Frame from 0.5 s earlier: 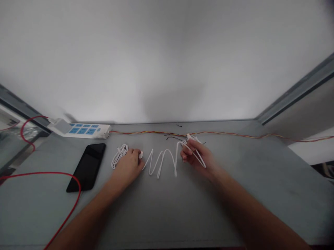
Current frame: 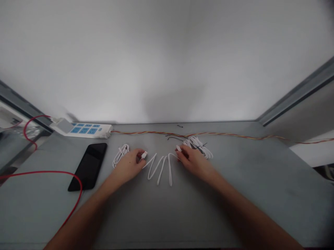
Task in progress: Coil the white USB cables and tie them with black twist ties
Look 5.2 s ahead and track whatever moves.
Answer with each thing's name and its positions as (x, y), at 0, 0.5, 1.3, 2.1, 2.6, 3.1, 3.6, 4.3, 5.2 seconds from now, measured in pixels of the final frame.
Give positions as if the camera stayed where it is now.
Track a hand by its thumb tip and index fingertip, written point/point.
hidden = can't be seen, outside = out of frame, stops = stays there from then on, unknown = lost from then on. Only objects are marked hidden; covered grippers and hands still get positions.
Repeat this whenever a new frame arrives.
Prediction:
white USB cable: (162, 167) (159, 168) (162, 162) (164, 153) stops
left hand: (143, 159)/(146, 154) (150, 155)/(148, 154) (146, 154)/(144, 154) (150, 154)/(150, 150) (153, 159)/(154, 156) (153, 160)/(155, 159) stops
right hand: (177, 151)/(179, 157) (168, 166)/(163, 164) (170, 164)/(173, 167) (176, 152)/(173, 149) (174, 157)/(171, 155) (173, 161)/(168, 160) (174, 162)/(168, 160) stops

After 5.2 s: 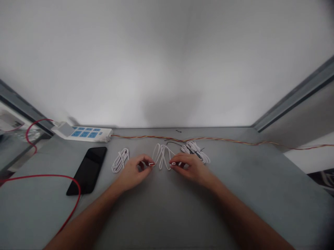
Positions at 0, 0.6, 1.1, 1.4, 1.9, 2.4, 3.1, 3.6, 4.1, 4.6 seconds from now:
left hand: (151, 165)/(154, 164) (148, 158)/(147, 165) (149, 165)/(146, 167) (153, 161)/(144, 162) (158, 163)/(149, 162) (156, 159)/(155, 158) (161, 167)/(160, 155) (159, 164)/(161, 160) (156, 159)/(152, 155) (157, 159)/(152, 160)
right hand: (172, 166)/(169, 166) (172, 159)/(172, 151) (171, 171)/(176, 164) (172, 169)/(178, 162) (165, 162)/(177, 160) (166, 162)/(179, 161) (165, 163)/(170, 152) (165, 161)/(168, 161) (169, 156)/(174, 153) (167, 161)/(175, 157)

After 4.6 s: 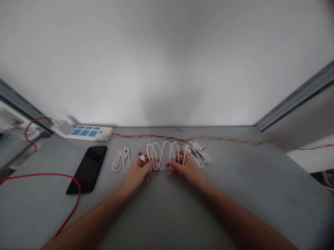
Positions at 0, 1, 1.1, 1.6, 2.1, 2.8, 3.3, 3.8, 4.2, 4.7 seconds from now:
white USB cable: (163, 155) (164, 153) (164, 154) (165, 156) (165, 156) (165, 157) (161, 164) (150, 167) (152, 165) (154, 164)
black twist tie: (175, 141) (175, 141) (175, 141) (175, 141) (175, 141) (175, 141) (175, 141) (175, 141) (175, 142) (172, 154)
left hand: (157, 159)/(152, 159) (157, 159)/(156, 156) (157, 159)/(156, 155) (158, 160)/(158, 158) (159, 162)/(159, 160) (159, 162)/(159, 160) (165, 172)/(165, 163) (161, 167)/(159, 172) (163, 167)/(156, 171) (158, 172)/(159, 168)
right hand: (168, 160)/(176, 156) (168, 159)/(172, 161) (167, 159)/(171, 162) (166, 162)/(171, 163) (165, 166)/(176, 163) (165, 168)/(171, 163) (164, 166)/(165, 177) (172, 158)/(169, 152) (182, 154)/(179, 146) (180, 154)/(180, 156)

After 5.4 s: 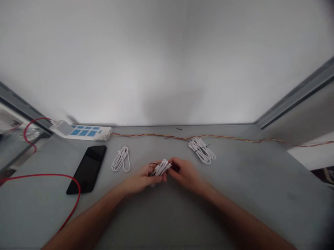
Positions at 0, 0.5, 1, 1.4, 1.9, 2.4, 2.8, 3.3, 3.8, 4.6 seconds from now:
white USB cable: (161, 168) (162, 164) (163, 164) (165, 163) (164, 162) (163, 161) (165, 162) (165, 161) (165, 161) (166, 159)
black twist tie: (156, 164) (156, 157) (157, 158) (159, 160) (159, 161) (159, 162) (160, 163) (164, 162) (162, 165) (165, 161)
left hand: (166, 178)/(169, 166) (163, 168)/(167, 167) unknown
right hand: (167, 167)/(166, 169) (167, 169)/(162, 171) (168, 173)/(165, 177) (167, 171)/(167, 177) (161, 168)/(164, 177) (161, 172)/(160, 174) (162, 168)/(162, 174) (163, 166)/(164, 172) (164, 167)/(165, 178) (164, 163)/(164, 167)

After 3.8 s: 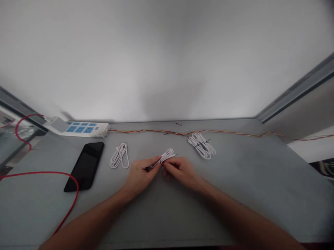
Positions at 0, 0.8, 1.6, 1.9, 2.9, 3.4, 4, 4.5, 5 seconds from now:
white USB cable: (164, 158) (165, 155) (160, 173) (162, 163) (184, 153) (201, 152) stops
white USB cable: (120, 156) (120, 156) (120, 156) (120, 156) (120, 153) (153, 164) (160, 162) (161, 161) (163, 162)
black twist tie: (161, 162) (164, 158) (163, 169) (163, 168) (184, 151) (200, 152) stops
left hand: (159, 164)/(162, 157) (162, 170)/(167, 156) (161, 175)/(170, 165) (161, 170)/(163, 157) (141, 154)/(137, 145) (147, 158)/(148, 147) (153, 167)/(154, 168) (153, 160)/(153, 151) (154, 158)/(153, 158)
right hand: (163, 164)/(165, 175) (163, 160)/(164, 164) (165, 172)/(165, 175) (164, 169)/(165, 175) (185, 147)/(188, 154) (167, 160)/(166, 157) (168, 167)/(171, 168) (173, 148)/(173, 154) (189, 136)/(188, 145)

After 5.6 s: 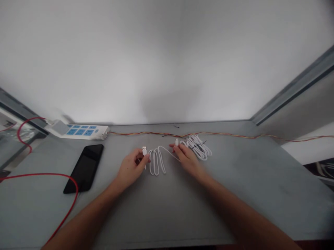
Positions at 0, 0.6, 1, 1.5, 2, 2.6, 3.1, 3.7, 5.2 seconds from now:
white USB cable: (158, 160) (156, 157) (158, 171) (160, 164) (161, 160) (160, 160) (160, 156) stops
left hand: (149, 155)/(147, 157) (141, 151)/(140, 152) (150, 161)/(151, 159) (144, 155)/(143, 155) (149, 155)/(148, 151) (155, 168)/(159, 163) (150, 160)/(152, 158) (151, 161)/(153, 160) (152, 163)/(153, 161)
right hand: (174, 146)/(171, 152) (177, 147)/(175, 154) (161, 175)/(161, 181) (166, 159)/(171, 166) (172, 150)/(169, 149) (168, 155)/(165, 155) (168, 160)/(163, 158) stops

